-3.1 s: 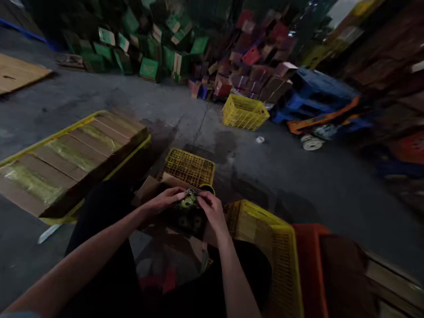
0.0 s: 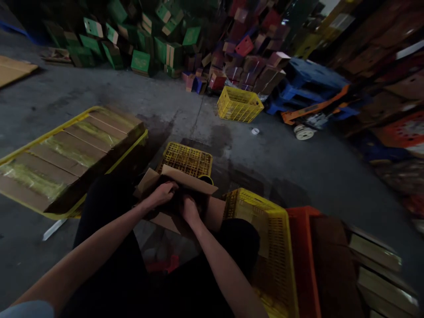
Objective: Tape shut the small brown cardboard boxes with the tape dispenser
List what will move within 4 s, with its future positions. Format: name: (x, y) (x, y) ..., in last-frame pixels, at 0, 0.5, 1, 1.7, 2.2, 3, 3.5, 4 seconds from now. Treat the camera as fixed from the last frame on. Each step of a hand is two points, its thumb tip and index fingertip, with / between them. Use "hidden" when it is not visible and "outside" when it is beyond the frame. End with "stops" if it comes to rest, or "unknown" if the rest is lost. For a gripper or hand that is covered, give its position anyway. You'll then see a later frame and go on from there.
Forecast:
dark mangosteen with green cap: (190, 207) (192, 209) (193, 210) (201, 201) stops
left hand: (171, 193)/(179, 188) (176, 208)/(177, 203) (173, 208)/(176, 202) (179, 206)/(184, 197) (179, 203)/(184, 199) (187, 213)/(189, 208) (163, 199)/(170, 194) (168, 205)/(174, 199)
right hand: (183, 203)/(178, 200) (197, 212)/(192, 202) (199, 206)/(195, 204) (208, 200)/(206, 197) (208, 201)/(207, 196) (211, 195)/(210, 193) (210, 197)/(208, 195) (209, 197)/(206, 194)

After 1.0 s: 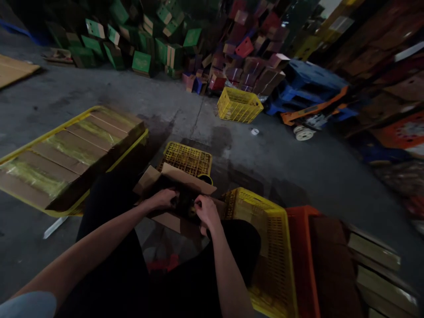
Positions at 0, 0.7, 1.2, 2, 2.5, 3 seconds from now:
dark mangosteen with green cap: (193, 208) (201, 199) stops
left hand: (173, 206)/(176, 200) (179, 204)/(185, 196) (179, 202)/(184, 197) (188, 211)/(189, 206) (163, 197)/(170, 192) (169, 203)/(174, 198)
right hand: (199, 204)/(196, 202) (208, 198)/(206, 196) (208, 199)/(206, 195) (211, 193)/(210, 191) (210, 196)/(208, 193) (209, 195)/(206, 193)

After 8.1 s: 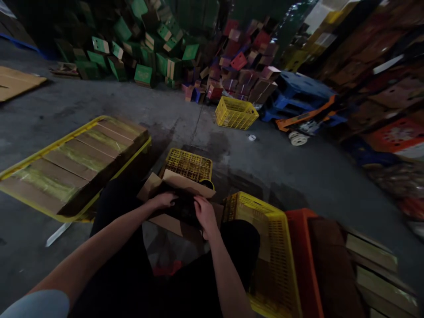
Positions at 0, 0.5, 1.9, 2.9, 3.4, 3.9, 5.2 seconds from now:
small brown cardboard box: (179, 206) (177, 208) (182, 201) stops
left hand: (175, 202)/(180, 199) (150, 192)/(145, 173) (152, 191)/(148, 178) (153, 183)/(155, 170) stops
right hand: (197, 203)/(193, 198) (211, 211)/(214, 202) (213, 203)/(214, 192) unknown

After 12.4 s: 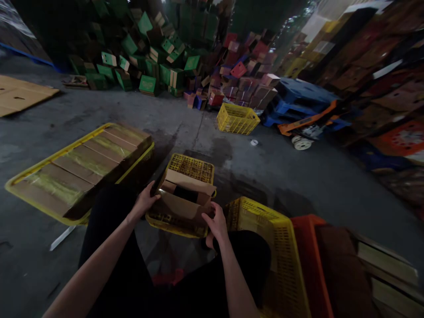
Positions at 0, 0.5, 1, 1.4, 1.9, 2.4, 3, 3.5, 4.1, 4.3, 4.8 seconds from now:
left hand: (159, 195)/(154, 181) (158, 195)/(157, 184) (158, 196)/(159, 187) (158, 196)/(159, 185) (183, 231)/(190, 212) (183, 237)/(191, 211) (181, 237)/(190, 211) (181, 237)/(190, 212) (164, 193)/(170, 186) (158, 191)/(163, 183) (159, 191)/(163, 187)
right hand: (204, 213)/(210, 203) (206, 213)/(209, 205) (205, 213)/(207, 206) (205, 213)/(206, 208) (205, 215)/(207, 207) (206, 208)/(213, 196) (212, 197)/(211, 192) (213, 197)/(210, 199) (209, 200)/(209, 198) stops

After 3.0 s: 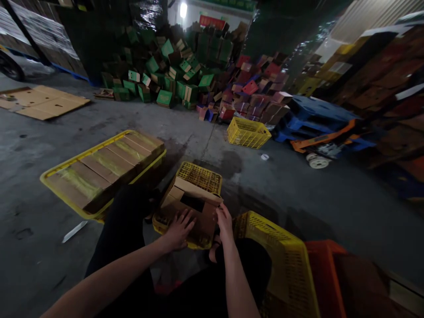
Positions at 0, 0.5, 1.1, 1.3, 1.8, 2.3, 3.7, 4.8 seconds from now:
left hand: (185, 245)/(196, 220) (184, 245)/(196, 220) (173, 198)/(178, 192) (167, 196)/(172, 189) (168, 196)/(172, 192) (167, 196)/(171, 194) (167, 196)/(170, 192) (171, 195)/(170, 190)
right hand: (218, 207)/(218, 203) (219, 206)/(216, 209) (215, 210)/(215, 208) (215, 211)/(216, 208) (214, 211)/(216, 209) (218, 215)/(215, 212) (212, 216)/(214, 214) (210, 216)/(212, 211)

